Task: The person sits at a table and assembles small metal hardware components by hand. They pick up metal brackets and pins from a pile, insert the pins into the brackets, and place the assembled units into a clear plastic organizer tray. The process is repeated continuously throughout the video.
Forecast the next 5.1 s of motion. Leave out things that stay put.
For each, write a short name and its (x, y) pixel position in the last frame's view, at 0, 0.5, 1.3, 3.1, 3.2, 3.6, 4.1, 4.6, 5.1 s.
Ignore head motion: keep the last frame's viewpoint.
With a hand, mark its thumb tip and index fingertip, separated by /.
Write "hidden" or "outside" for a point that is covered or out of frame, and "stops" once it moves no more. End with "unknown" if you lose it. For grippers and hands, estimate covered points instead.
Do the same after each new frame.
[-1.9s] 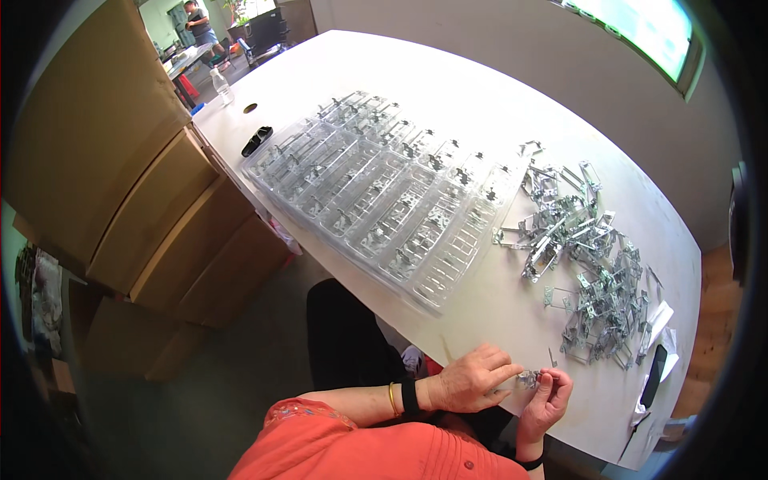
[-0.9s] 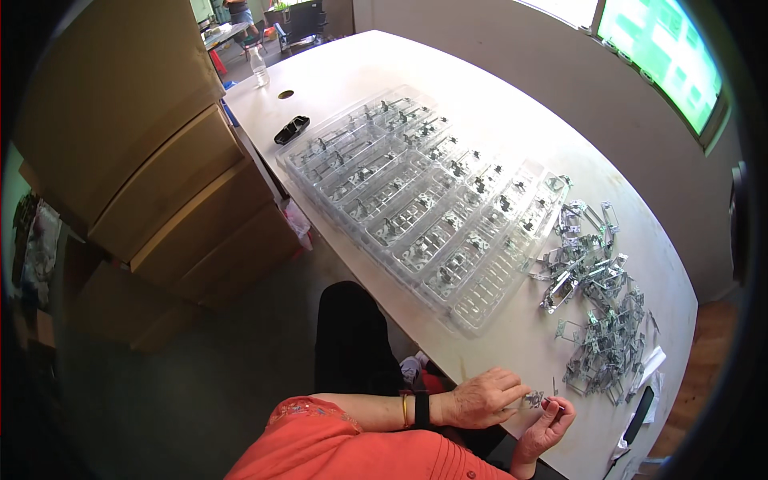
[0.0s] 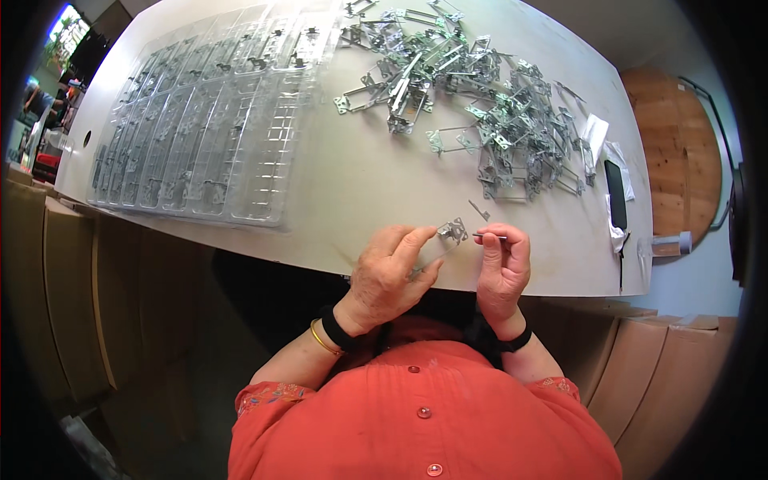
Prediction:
metal bracket: (437, 248) (436, 244) (440, 246) (448, 241) (450, 239) (458, 223) (429, 221) (410, 226) (419, 223)
thin metal pin tool: (488, 236) (480, 236) (478, 236) (481, 227) (481, 227) (502, 228) (499, 227) (495, 230) (495, 234)
left hand: (432, 260)/(433, 227) (430, 258)/(431, 226) (438, 258)/(434, 226) (441, 256)/(439, 222) (441, 254)/(440, 222) (451, 238)/(444, 208) (438, 231)/(418, 204) (394, 247)/(373, 211) (400, 240)/(396, 227)
right hand: (486, 238)/(490, 231) (477, 236)/(481, 233) (478, 238)/(482, 235) (487, 229)/(487, 228) (488, 230)/(488, 228) (505, 228)/(500, 226) (502, 225)/(497, 223) (498, 227)/(496, 223) (496, 233)/(496, 228)

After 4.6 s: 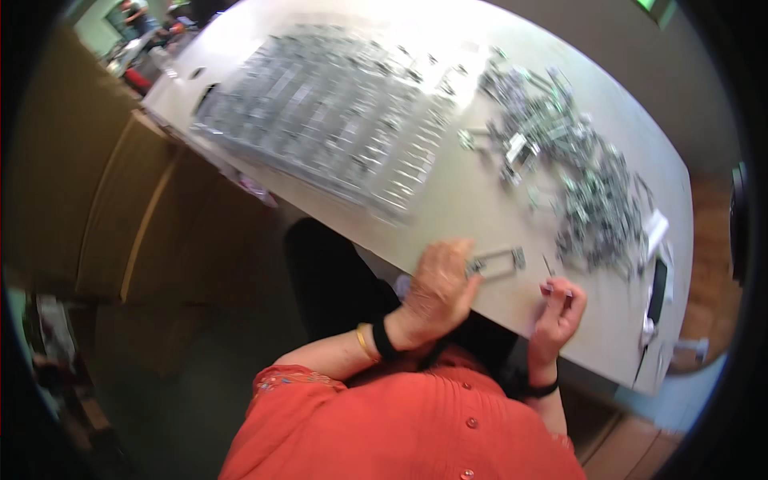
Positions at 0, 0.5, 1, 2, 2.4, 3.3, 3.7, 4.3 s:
metal bracket: (494, 263) (501, 263) (518, 269) (301, 92) (307, 95) (287, 108) (300, 102) (300, 101)
thin metal pin tool: (557, 290) (556, 294) (561, 284) (556, 272) stops
left hand: (473, 277)/(471, 239) (481, 272)/(483, 260) (489, 272)/(484, 269) (289, 96)/(283, 101) (293, 101)/(287, 99) (262, 117)/(274, 107) (274, 125)/(286, 110) (271, 126)/(286, 112)
right hand: (560, 288)/(559, 285) (557, 293)/(558, 289) (568, 283)/(564, 283) (561, 268)/(556, 272) (559, 269)/(554, 274) stops

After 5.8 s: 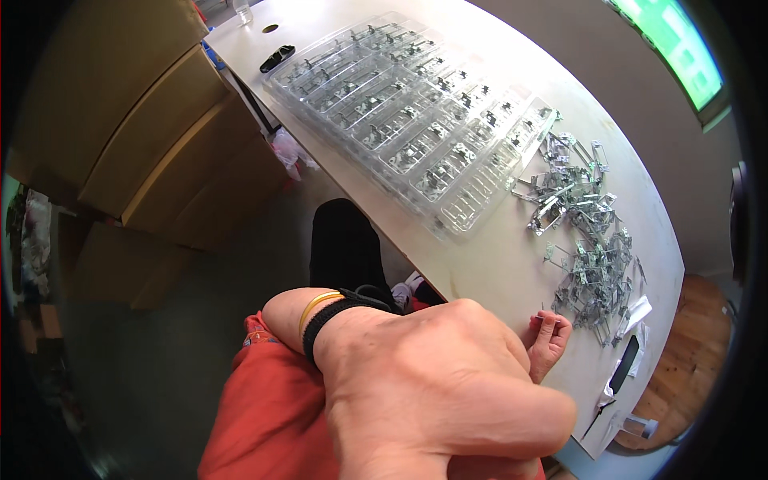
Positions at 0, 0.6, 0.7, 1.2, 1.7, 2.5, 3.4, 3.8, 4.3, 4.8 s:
metal bracket: (558, 257) (558, 257) (558, 257) (558, 257) (558, 257) (558, 257) (558, 257) (562, 260) (571, 252) (583, 250)
thin metal pin tool: (547, 317) (545, 319) (544, 319) (555, 327) (543, 346) (538, 352) stops
left hand: (495, 460)/(422, 453) (527, 434)/(492, 432) (539, 407)/(523, 419) (519, 321)/(514, 310) (501, 318)/(492, 308) (498, 320)/(490, 313) (527, 298)/(539, 274) (550, 275)/(553, 249) (556, 255)/(551, 249) (570, 250)/(567, 248)
right hand: (550, 318)/(548, 318) (550, 318)/(546, 318) (549, 318)/(546, 319) (560, 328)/(558, 327) (542, 348)/(543, 349) (540, 351)/(540, 352) (534, 359)/(535, 358) stops

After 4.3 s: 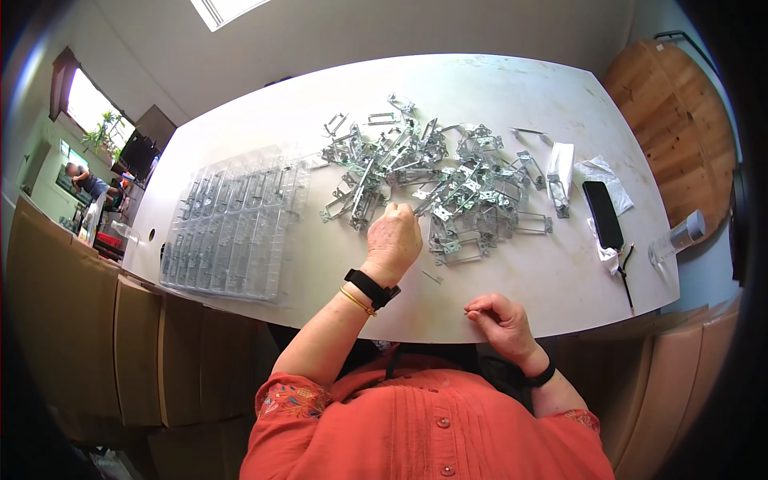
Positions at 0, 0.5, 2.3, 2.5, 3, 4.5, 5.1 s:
metal bracket: (425, 203) (427, 193) (390, 276) (390, 276) (391, 277) (410, 307) (410, 307)
thin metal pin tool: (472, 312) (472, 311) (471, 310) (470, 310) (470, 311) (447, 292) (444, 293)
left hand: (413, 219)/(406, 219) (415, 206)/(411, 206) (354, 284)/(352, 265) (358, 281)/(355, 266) (374, 286)/(372, 278) (391, 320)/(396, 298) (392, 322)/(396, 299)
right hand: (471, 316)/(473, 311) (471, 315)/(474, 311) (473, 315)/(475, 308) (473, 314)/(475, 308) (473, 315)/(475, 308) (444, 294)/(448, 290) (443, 293)/(448, 290)

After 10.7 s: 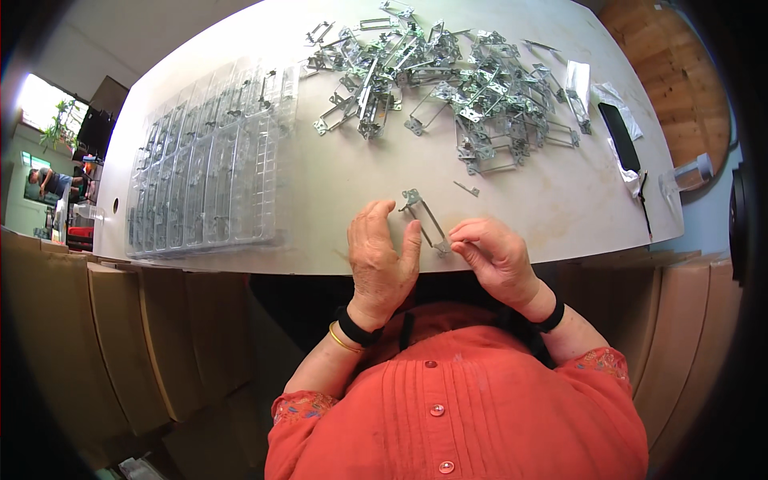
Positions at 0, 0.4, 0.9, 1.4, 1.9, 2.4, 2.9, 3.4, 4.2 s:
thin metal pin tool: (454, 244) (453, 233) (458, 228) (464, 213) (453, 203) stops
left hand: (411, 226)/(394, 202) (415, 222)/(402, 202) (411, 224)/(408, 203) (420, 237)/(408, 205) (422, 239)/(411, 206) (423, 240)/(414, 207) (423, 240)/(413, 208) (423, 243)/(417, 211) (433, 247)/(424, 213)
right hand: (457, 247)/(458, 238) (460, 237)/(455, 229) (459, 232)/(455, 222) (464, 214)/(464, 205) (456, 205)/(455, 195) (454, 207)/(456, 199) stops

